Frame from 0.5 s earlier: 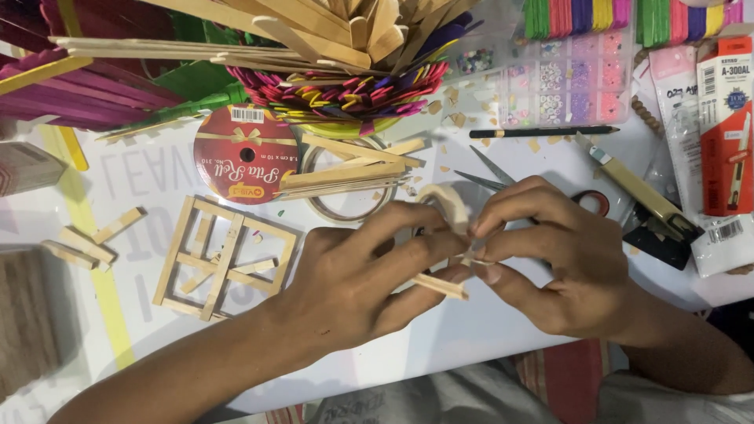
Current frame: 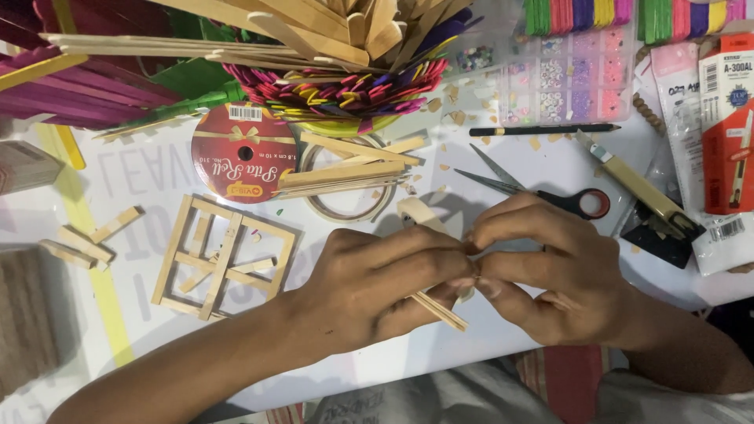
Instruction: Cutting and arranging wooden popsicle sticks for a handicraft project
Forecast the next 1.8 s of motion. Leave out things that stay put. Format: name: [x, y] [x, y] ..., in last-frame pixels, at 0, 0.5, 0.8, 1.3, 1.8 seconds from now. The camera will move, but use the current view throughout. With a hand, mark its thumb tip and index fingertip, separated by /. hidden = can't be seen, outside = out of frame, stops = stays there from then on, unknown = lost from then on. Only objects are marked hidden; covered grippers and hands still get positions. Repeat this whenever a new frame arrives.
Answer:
roll of masking tape: [429, 226] [455, 252] [460, 212] [430, 227] [425, 235]
small bundle of cut wooden sticks: [437, 310] [439, 261] [439, 267] [437, 271] [442, 274]
left hand: [458, 283]/[471, 269] [472, 277]/[460, 227] [450, 263]/[472, 238] [439, 268]/[463, 236] [436, 274]/[434, 246]
right hand: [484, 279]/[474, 269] [488, 264]/[484, 252] [490, 248]/[497, 239] [464, 261]/[469, 220] [476, 248]/[462, 245]

